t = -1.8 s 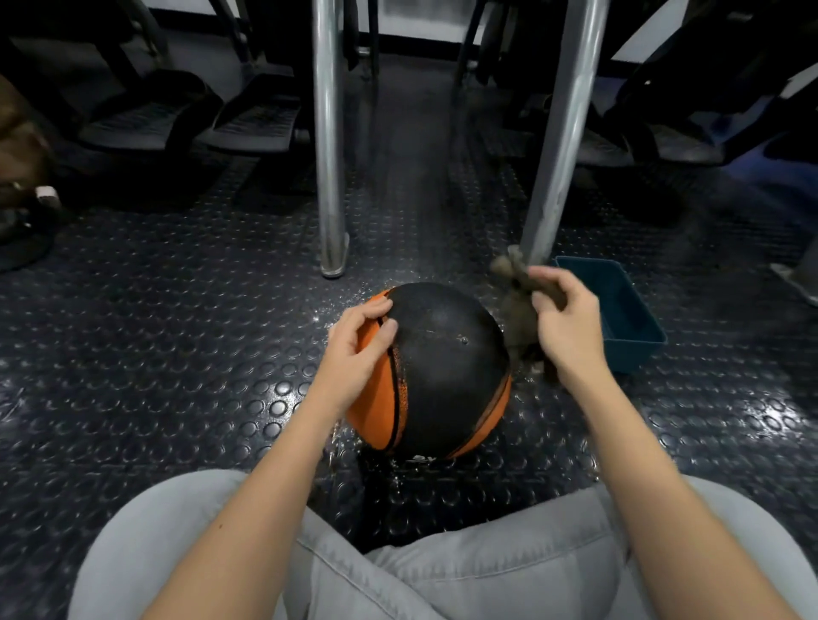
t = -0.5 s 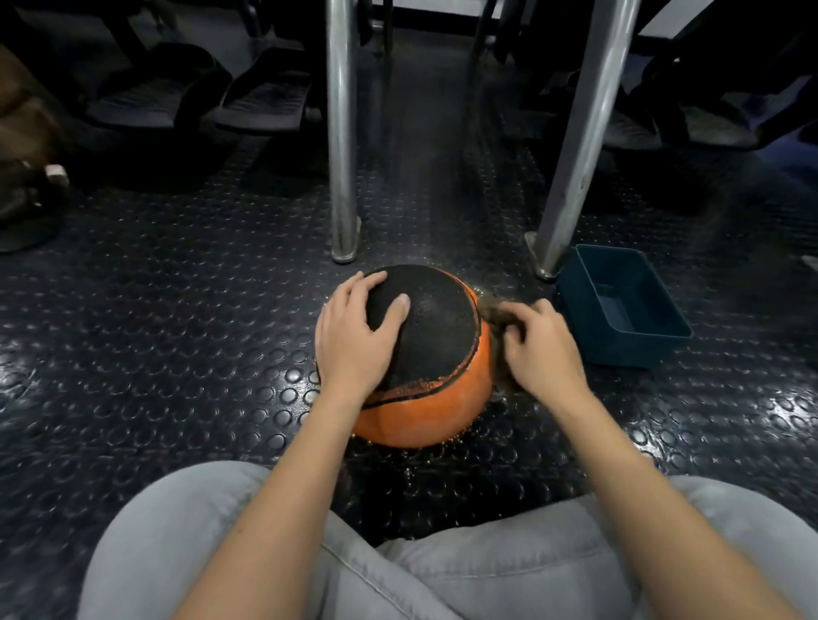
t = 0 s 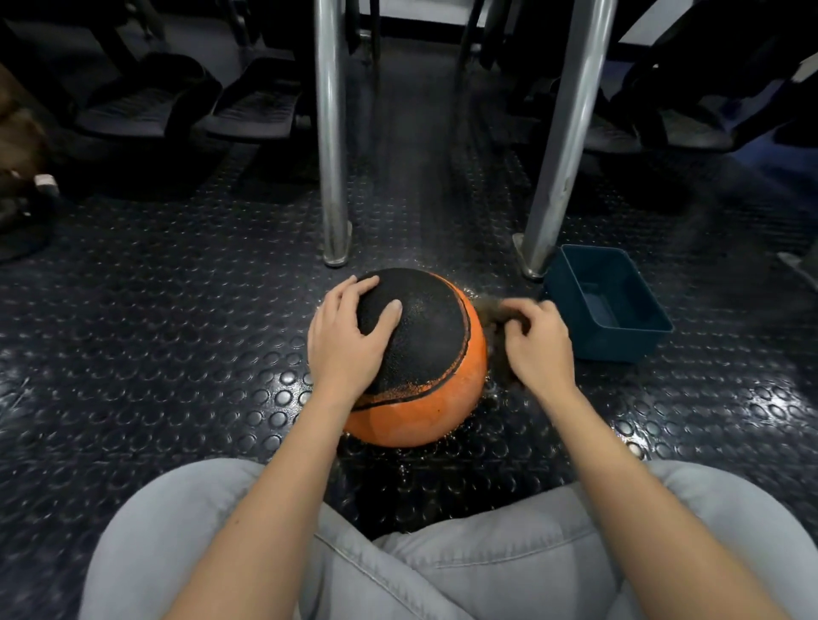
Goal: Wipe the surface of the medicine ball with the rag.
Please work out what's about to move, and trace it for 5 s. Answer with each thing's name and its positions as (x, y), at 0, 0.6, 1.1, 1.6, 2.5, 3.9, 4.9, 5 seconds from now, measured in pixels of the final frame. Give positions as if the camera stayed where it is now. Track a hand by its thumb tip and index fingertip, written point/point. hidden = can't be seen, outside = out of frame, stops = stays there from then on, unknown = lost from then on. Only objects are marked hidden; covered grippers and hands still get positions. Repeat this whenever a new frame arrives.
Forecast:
orange and black medicine ball: (404, 357) (401, 360) (403, 357) (395, 351) (401, 358) (420, 373) stops
dark olive-brown rag: (497, 335) (464, 312) (476, 328) (487, 334) (493, 286) (511, 341) (465, 300) (458, 329)
left hand: (395, 301)/(378, 275) (395, 306)/(379, 279) (402, 304)/(387, 274) (383, 291)/(405, 286) (419, 314)/(420, 301) (416, 305)/(396, 282) (427, 313)/(404, 287) (425, 315)/(403, 287)
right hand: (515, 316)/(497, 298) (482, 308)/(462, 285) (494, 321)/(476, 297) (509, 333)/(499, 306) (521, 281)/(513, 246) (520, 318)/(503, 300) (482, 292)/(460, 268) (480, 310)/(452, 292)

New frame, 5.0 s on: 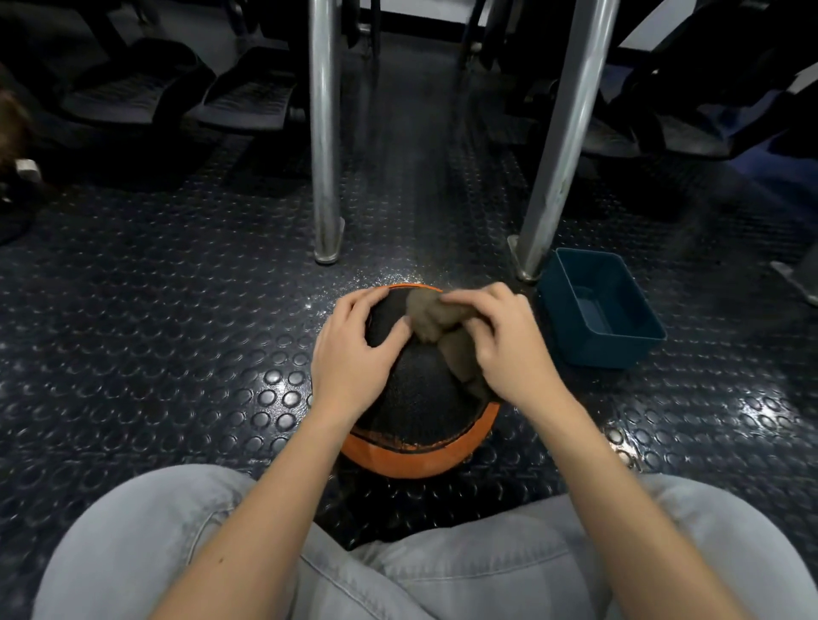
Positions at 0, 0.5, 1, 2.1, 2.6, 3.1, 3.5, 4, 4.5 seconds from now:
orange and black medicine ball: (410, 381) (414, 378) (415, 367) (441, 358) (440, 359) (440, 360) (450, 364) (443, 372) (443, 372)
dark olive-brown rag: (447, 332) (432, 330) (491, 326) (482, 298) (457, 305) (453, 298) (453, 341) (455, 325) (454, 316)
left hand: (413, 317)/(392, 287) (424, 381)/(410, 289) (425, 381)/(399, 281) (475, 389)/(431, 262) (474, 394)/(431, 272) (468, 382)/(419, 264) (460, 378)/(417, 264) (453, 379)/(430, 274) (450, 378)/(428, 272)
right hand: (470, 313)/(442, 293) (469, 335)/(431, 320) (503, 313)/(478, 296) (504, 286)/(482, 268) (476, 294)/(453, 276) (475, 279)/(459, 261) (475, 328)/(447, 314) (483, 330)/(466, 306) (481, 322)/(466, 295)

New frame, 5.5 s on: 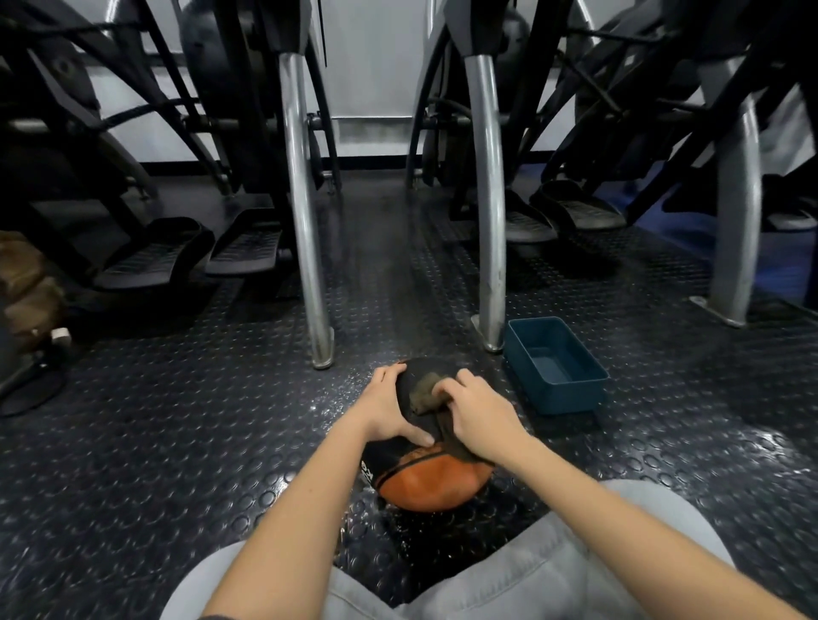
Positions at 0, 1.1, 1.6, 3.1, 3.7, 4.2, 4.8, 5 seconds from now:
orange and black medicine ball: (428, 437) (431, 433) (431, 422) (423, 415) (425, 429) (427, 427) (404, 417) (396, 411)
dark olive-brown rag: (432, 400) (446, 375) (439, 377) (455, 366) (454, 367) (467, 365) (438, 374) (466, 384)
left hand: (433, 441)/(403, 362) (438, 433)/(404, 358) (433, 393)/(404, 351) (403, 399)/(405, 361) (438, 420)/(420, 356) (435, 421)/(421, 357) (403, 395)/(400, 355) (420, 394)/(391, 352)
right hand: (451, 397)/(436, 384) (460, 366)/(449, 351) (453, 368)/(440, 358) (466, 358)/(449, 347) (470, 364)/(448, 351) (484, 351)/(463, 337) (450, 362)/(431, 352) (472, 372)/(452, 360)

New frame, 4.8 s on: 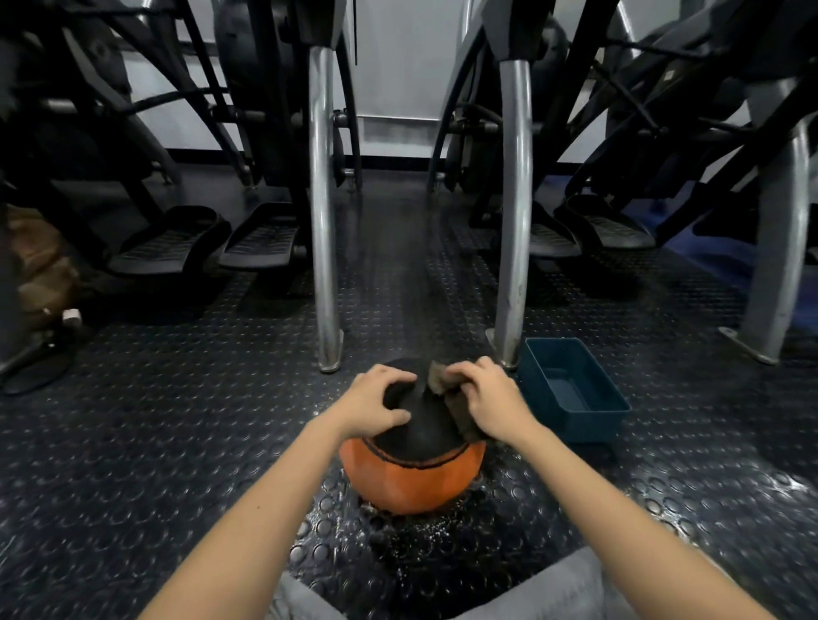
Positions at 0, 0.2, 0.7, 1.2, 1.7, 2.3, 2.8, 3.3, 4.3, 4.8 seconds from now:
orange and black medicine ball: (413, 437) (405, 430) (412, 441) (413, 442) (414, 448) (411, 453) (391, 449) (401, 447) (384, 441) (384, 439)
dark olive-brown rag: (452, 394) (480, 406) (502, 419) (498, 462) (495, 411) (493, 446) (468, 448) (486, 435) (416, 431) (451, 445)
left hand: (413, 414)/(413, 370) (431, 415)/(404, 366) (410, 458)/(408, 391) (449, 405)/(424, 370) (390, 439)/(427, 389) (434, 411)/(421, 378) (374, 405)/(398, 385) (406, 394)/(417, 380) (373, 382)/(363, 373) (382, 378)/(359, 369)
right hand: (466, 383)/(446, 370) (489, 393)/(468, 379) (517, 406)/(500, 390) (499, 428)/(478, 413) (508, 393)/(492, 374) (504, 425)/(484, 406) (476, 421)/(454, 405) (502, 415)/(480, 397) (440, 430)/(419, 410) (469, 438)/(446, 414)

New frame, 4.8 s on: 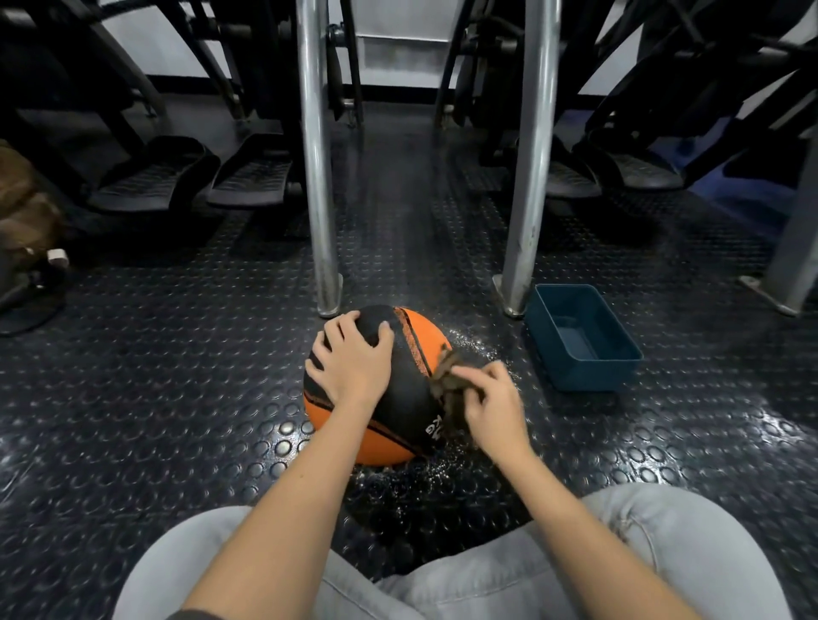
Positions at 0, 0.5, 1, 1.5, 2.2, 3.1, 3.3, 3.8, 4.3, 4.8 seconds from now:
orange and black medicine ball: (381, 385) (381, 388) (381, 391) (383, 390) (386, 392) (394, 400) (398, 400) (394, 399) (383, 406) (372, 405)
dark olive-brown rag: (451, 391) (462, 354) (432, 390) (456, 351) (469, 360) (440, 356) (488, 378) (493, 388) (453, 350) (440, 384)
left hand: (379, 322)/(354, 313) (378, 329)/(352, 318) (383, 332)/(356, 320) (383, 332)/(356, 319) (381, 333)/(363, 316) (389, 354)/(382, 325) (395, 360)/(395, 328) (402, 333)/(392, 322) (375, 344)/(384, 332) (359, 346)/(369, 334)
right hand: (471, 384)/(447, 360) (478, 360)/(468, 335) (448, 377)/(425, 358) (475, 345)/(458, 322) (493, 345)/(477, 320) (458, 340)/(432, 323) (500, 350)/(471, 333) (505, 370)/(483, 352) (472, 341)/(452, 319) (459, 367)/(431, 350)

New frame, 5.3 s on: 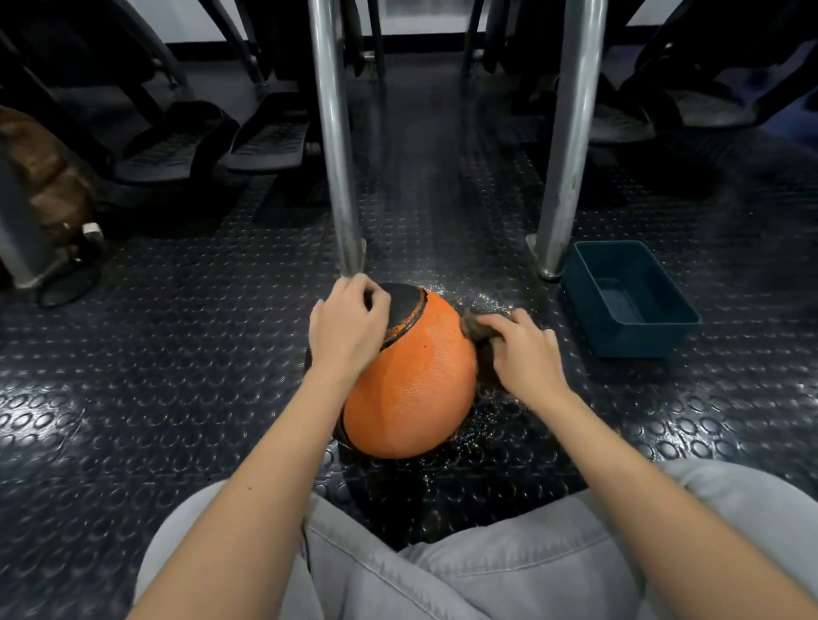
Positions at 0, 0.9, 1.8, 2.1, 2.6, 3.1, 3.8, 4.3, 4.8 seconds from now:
dark olive-brown rag: (482, 341) (486, 356) (490, 375) (473, 339) (445, 343) (461, 350) (420, 340) (446, 346) (481, 346)
left hand: (382, 290)/(384, 294) (408, 291)/(407, 285) (433, 287)/(429, 285) (435, 288)/(431, 285) (428, 293)/(425, 289) (407, 299)/(410, 291) (381, 306)/(385, 295) (378, 300)/(382, 290) (372, 296)/(373, 287)
right hand: (498, 330)/(477, 308) (513, 345)/(471, 334) (508, 362)/(464, 359) (501, 329)/(467, 313) (484, 354)/(446, 340) (490, 354)/(460, 344) (450, 338)/(416, 326) (471, 341)/(444, 330) (507, 347)/(484, 324)

